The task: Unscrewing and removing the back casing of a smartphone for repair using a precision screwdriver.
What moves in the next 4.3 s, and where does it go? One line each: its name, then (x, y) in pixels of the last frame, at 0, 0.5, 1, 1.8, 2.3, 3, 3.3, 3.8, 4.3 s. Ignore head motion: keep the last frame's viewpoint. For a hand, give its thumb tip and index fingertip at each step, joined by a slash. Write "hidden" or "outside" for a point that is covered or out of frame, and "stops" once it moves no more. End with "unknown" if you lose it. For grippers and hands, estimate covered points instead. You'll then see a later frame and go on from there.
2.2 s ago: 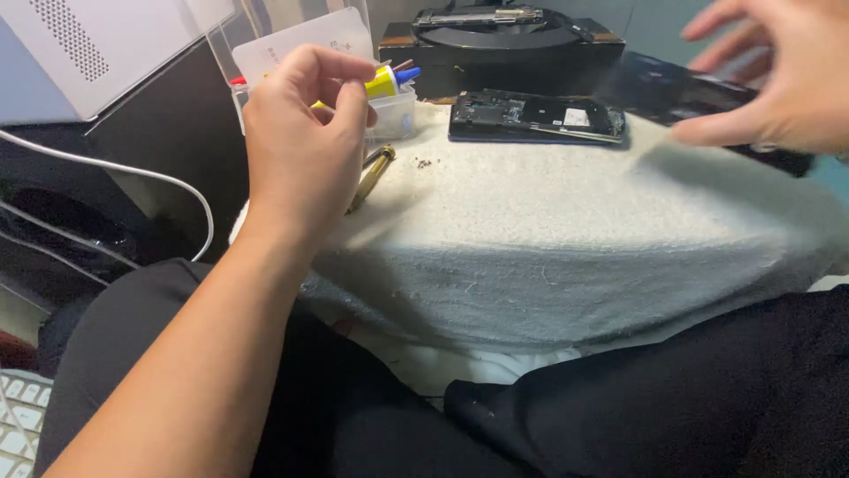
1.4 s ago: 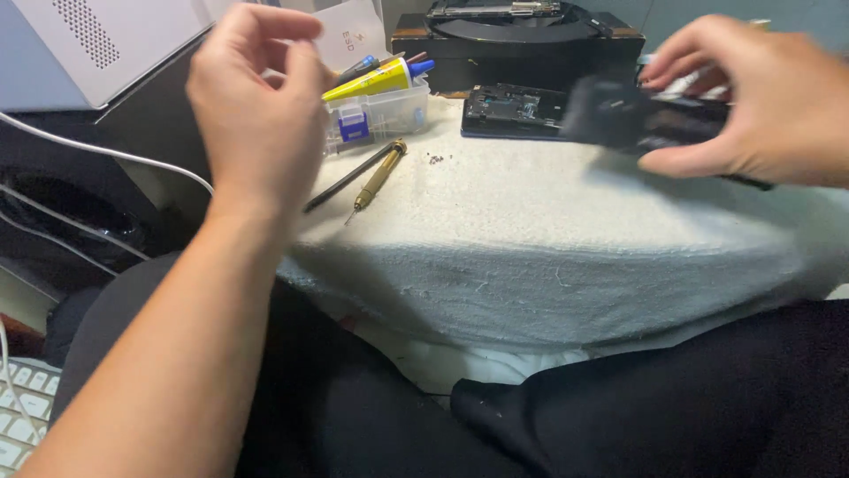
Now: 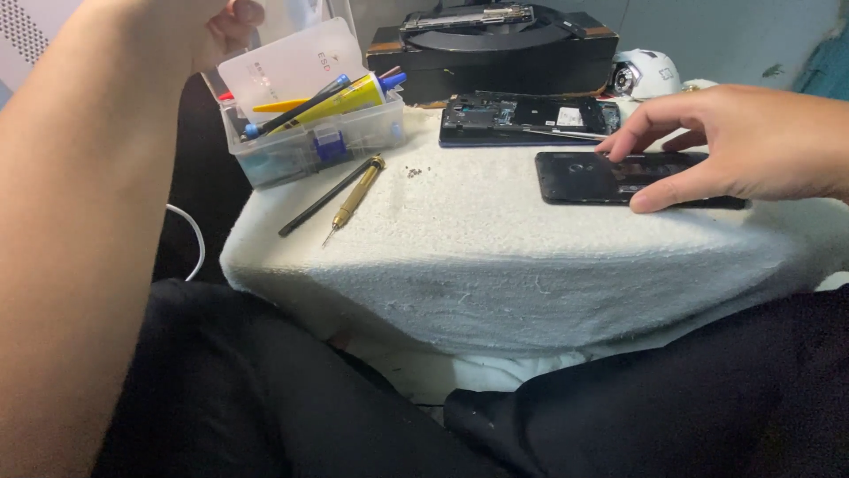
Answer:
black smartphone: (637, 179) (678, 202) stops
small clear plastic zip bag: hidden (501, 98) (505, 135) (502, 142) (498, 164) (489, 145) (491, 169) (503, 154) (503, 152)
right hand: (633, 206)/(618, 171) (517, 107)/(509, 117) (493, 108)/(509, 153) (501, 110)/(490, 177) (508, 162)/(499, 197) (488, 185)/(476, 113) (445, 188)/(461, 148) (483, 126)/(452, 143) (454, 140)/(447, 151)

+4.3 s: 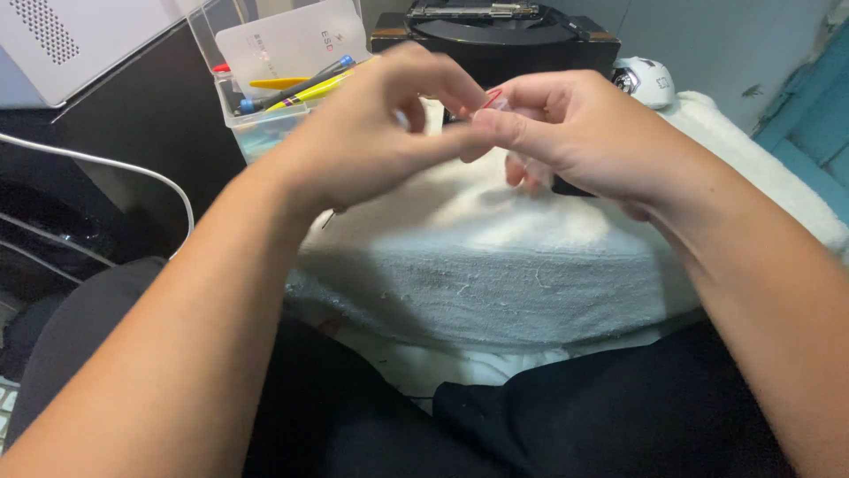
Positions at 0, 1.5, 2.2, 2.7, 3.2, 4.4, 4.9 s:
small clear plastic zip bag: (515, 135) (434, 147) (453, 123) (461, 109) (456, 114) (415, 48) hidden
left hand: (493, 134)/(484, 126) (374, 61)/(392, 63) (459, 169)/(436, 104) (454, 168)/(425, 109) (454, 168)/(432, 113) (370, 42)/(381, 40) (288, 41)/(297, 54)
right hand: (470, 120)/(458, 132) (449, 174)/(427, 142) (459, 159)/(428, 120) (459, 74)/(474, 110) (456, 91)/(488, 122) (493, 81)/(482, 84) unknown

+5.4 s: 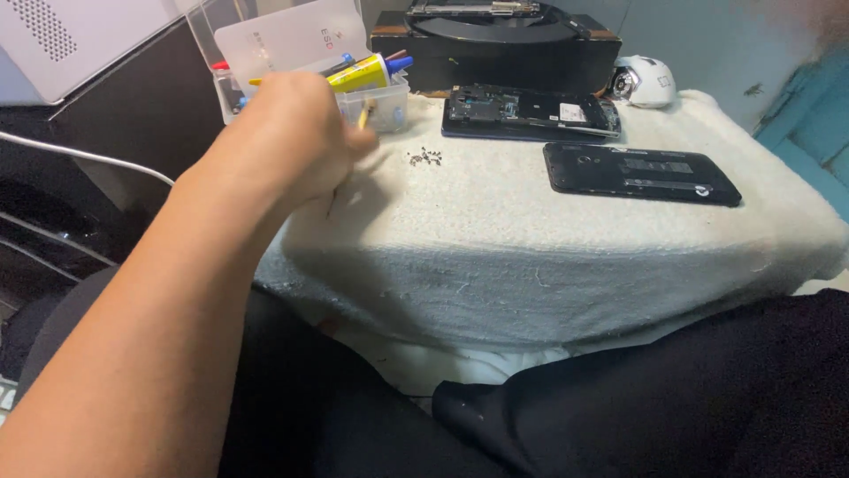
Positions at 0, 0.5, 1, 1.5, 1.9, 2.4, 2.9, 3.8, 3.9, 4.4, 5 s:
black smartphone: (641, 174) (620, 171) (560, 184) (528, 184) (512, 182) (508, 191) (502, 183) (505, 199) stops
brass precision screwdriver: (353, 143) (358, 63) (359, 80) (377, 89) (389, 95) (367, 77) (386, 92) (422, 105) (423, 105) (428, 100) (444, 87)
left hand: (366, 137)/(329, 159) (364, 65)/(347, 41) (377, 87)/(352, 71) (390, 92)/(367, 78) (398, 94)/(372, 83) (381, 74)/(352, 70) (399, 89)/(372, 79) (436, 90)/(400, 101) (439, 91)/(401, 103) (440, 95)/(415, 86) (462, 96)/(434, 74)
right hand: (733, 151)/(721, 119) (607, 200)/(591, 161) (540, 216)/(538, 164) (490, 219)/(485, 172) (468, 203)/(470, 166) (451, 179)/(438, 180) (453, 184)/(457, 153) (472, 168)/(480, 170) (473, 169)/(481, 170) (476, 167)/(483, 176) (475, 164)/(489, 174)

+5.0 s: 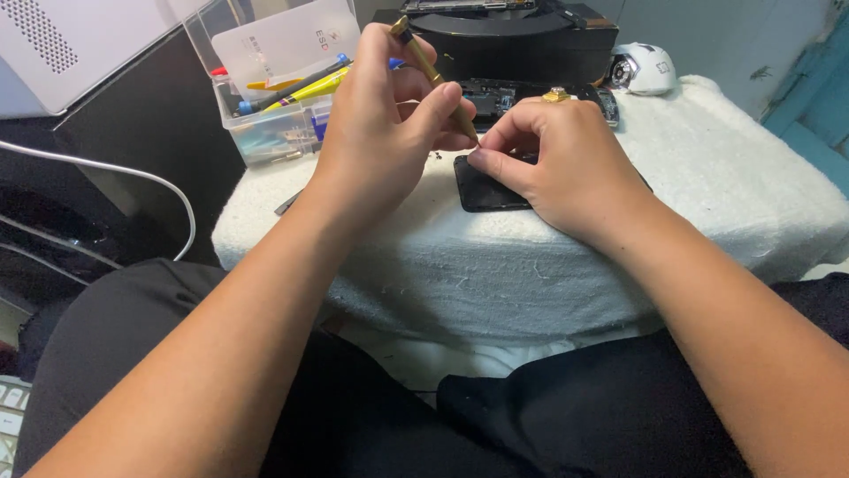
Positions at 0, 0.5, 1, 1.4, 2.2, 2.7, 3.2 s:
black smartphone: (501, 190) (501, 190) (524, 177) (522, 181) stops
brass precision screwdriver: (435, 80) (432, 79) (419, 73) (415, 70) (433, 76) (446, 75) (448, 75)
left hand: (454, 89)/(426, 68) (445, 85)/(422, 60) (426, 85)/(395, 17) (429, 84)/outside (449, 100)/(431, 12) (457, 99)/(449, 10) (459, 106)/(457, 5)
right hand: (471, 156)/(486, 165) (475, 156)/(484, 163) (482, 207)/(487, 162) (486, 219)/(481, 172) stops

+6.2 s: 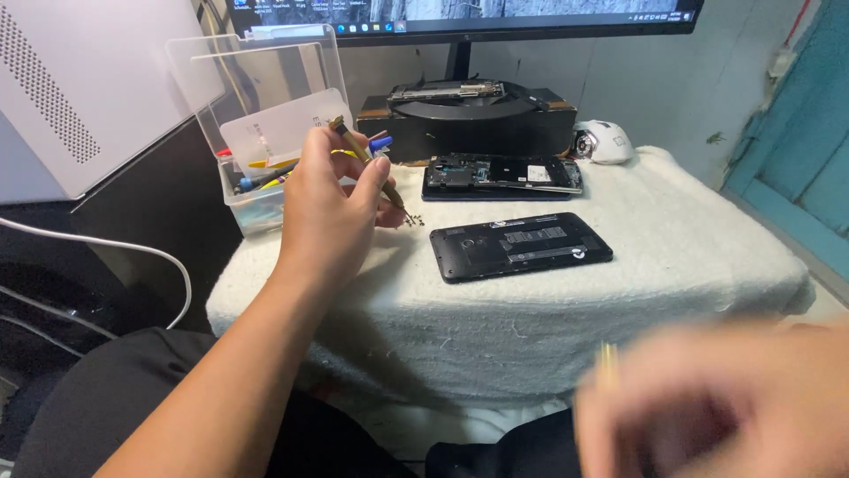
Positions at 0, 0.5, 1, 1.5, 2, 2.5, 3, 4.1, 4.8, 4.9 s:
black smartphone: (521, 247) (490, 252) (493, 245) (488, 255) (488, 255) (488, 255) (495, 249) stops
brass precision screwdriver: (371, 166) (366, 169) (376, 179) (386, 170) (414, 180) (420, 179) (401, 163) (434, 167) stops
left hand: (382, 160)/(368, 153) (379, 164)/(360, 158) (384, 170)/(367, 164) (389, 153)/(374, 163) (419, 165)/(402, 174) (426, 168)/(405, 172) (409, 161)/(374, 108) (443, 184)/(431, 116) stops

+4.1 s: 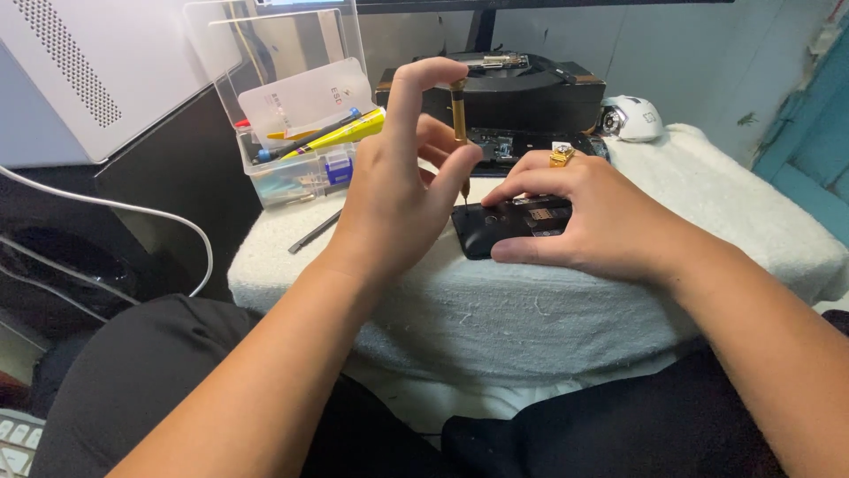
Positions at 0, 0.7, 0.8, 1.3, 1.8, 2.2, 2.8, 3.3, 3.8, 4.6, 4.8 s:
black smartphone: (520, 222) (519, 221) (519, 221) (520, 221) (520, 224) (519, 225) (519, 225) (518, 222) (506, 230) stops
brass precision screwdriver: (460, 135) (455, 139) (460, 138) (457, 140) (385, 131) (384, 141) (386, 147) (387, 148) (423, 150) (437, 155) (438, 154)
left hand: (469, 154)/(460, 80) (469, 156)/(452, 80) (468, 156)/(457, 80) (473, 162)/(452, 81) (394, 129)/(352, 76) (395, 142)/(357, 90) (398, 147)/(364, 99) (397, 148)/(364, 101) (423, 140)/(390, 109) (443, 146)/(410, 112) (444, 145)/(413, 106)
right hand: (495, 257)/(484, 213) (495, 257)/(482, 213) (495, 256)/(483, 213) (495, 255)/(483, 214) (496, 252)/(476, 219) (495, 253)/(475, 216) (495, 252)/(475, 216) (496, 240)/(478, 215) (488, 214)/(486, 196) (491, 207)/(497, 214) (492, 207)/(497, 215)

